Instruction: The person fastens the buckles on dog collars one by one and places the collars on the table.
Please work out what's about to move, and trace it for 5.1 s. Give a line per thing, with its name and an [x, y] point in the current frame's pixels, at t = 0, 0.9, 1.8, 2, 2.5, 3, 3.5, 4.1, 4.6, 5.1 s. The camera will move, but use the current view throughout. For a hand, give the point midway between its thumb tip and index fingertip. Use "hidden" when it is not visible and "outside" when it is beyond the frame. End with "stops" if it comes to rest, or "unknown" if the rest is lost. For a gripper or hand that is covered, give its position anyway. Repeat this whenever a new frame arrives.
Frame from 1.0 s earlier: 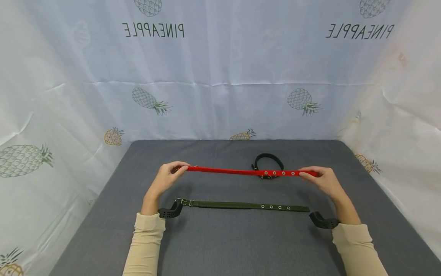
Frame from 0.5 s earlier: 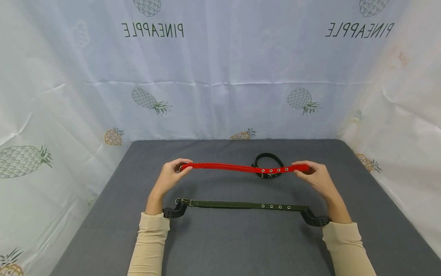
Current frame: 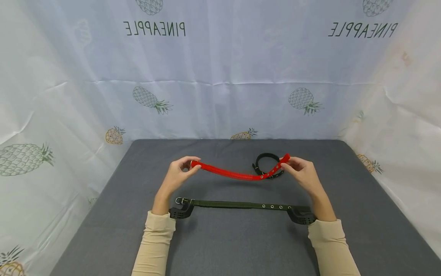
red dog collar: [238, 176] [239, 191] [237, 196] [238, 192] [239, 192] [238, 194] [239, 195] [238, 193] [236, 195] [237, 201]
left hand: [200, 165] [219, 167] [231, 176] [231, 177] [232, 179] [233, 180] [233, 177] [233, 181] [233, 181] [236, 179]
right hand: [282, 165] [255, 168] [241, 178] [241, 178] [239, 179] [239, 179] [241, 181] [237, 183] [231, 178] [233, 174]

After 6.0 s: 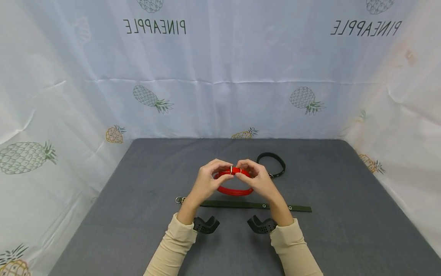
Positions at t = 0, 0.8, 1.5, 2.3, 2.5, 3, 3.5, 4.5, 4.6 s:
left hand: [233, 175] [235, 173] [234, 173] [233, 175] [233, 174] [227, 170] [222, 165] [223, 164] [226, 166]

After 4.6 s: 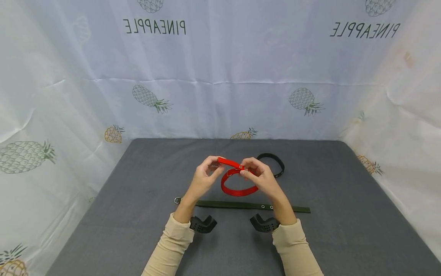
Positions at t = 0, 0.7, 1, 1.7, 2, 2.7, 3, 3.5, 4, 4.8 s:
left hand: [226, 167] [233, 173] [234, 174] [232, 174] [231, 173] [231, 173] [232, 174] [234, 175] [232, 172] [235, 176]
right hand: [240, 171] [237, 171] [236, 171] [234, 170] [233, 170] [234, 168] [236, 169] [241, 166] [245, 163] [239, 168]

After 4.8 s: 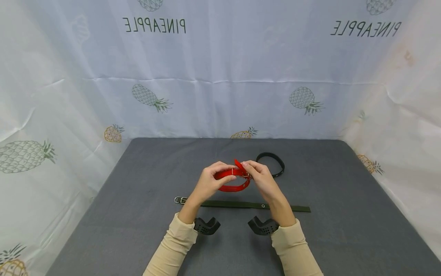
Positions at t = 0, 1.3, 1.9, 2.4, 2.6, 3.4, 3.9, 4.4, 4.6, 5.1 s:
left hand: [236, 175] [234, 174] [235, 176] [234, 175] [235, 177] [235, 177] [230, 171] [227, 169] [227, 169] [222, 165]
right hand: [240, 167] [242, 173] [240, 174] [240, 176] [240, 179] [239, 179] [242, 175] [244, 176] [244, 175] [250, 171]

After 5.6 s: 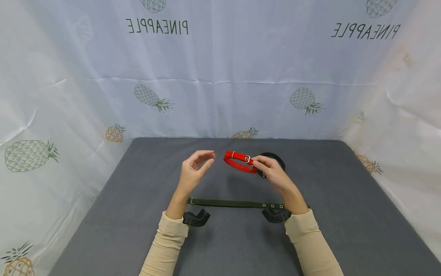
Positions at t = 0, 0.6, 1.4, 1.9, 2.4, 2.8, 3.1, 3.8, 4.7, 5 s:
red dog collar: [239, 164] [235, 156] [231, 155] [232, 155] [231, 157] [233, 161] stops
olive green dog collar: [243, 204] [243, 204] [243, 204] [243, 204] [243, 204] [243, 204] [243, 204] [243, 204] [242, 198] [242, 193]
left hand: [213, 159] [207, 160] [204, 159] [204, 159] [204, 159] [204, 159] [204, 164] [196, 199] [192, 197] [192, 192]
right hand: [251, 164] [243, 163] [234, 165] [233, 168] [231, 172] [241, 172] [265, 184] [294, 209] [296, 202] [299, 197]

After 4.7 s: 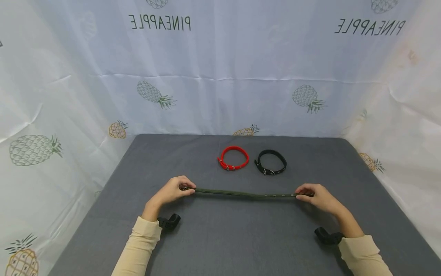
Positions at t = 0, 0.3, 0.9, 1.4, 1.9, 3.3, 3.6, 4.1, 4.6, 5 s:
olive green dog collar: [243, 195] [243, 189] [243, 175] [242, 171] [242, 173] [239, 187] [239, 188] [237, 191] [237, 192] [239, 194]
left hand: [194, 193] [194, 188] [190, 177] [188, 169] [193, 163] [219, 165] [223, 166] [226, 168] [228, 170] [229, 171]
right hand: [297, 199] [301, 194] [304, 182] [305, 175] [294, 165] [257, 162] [248, 164] [238, 170] [234, 172] [232, 170]

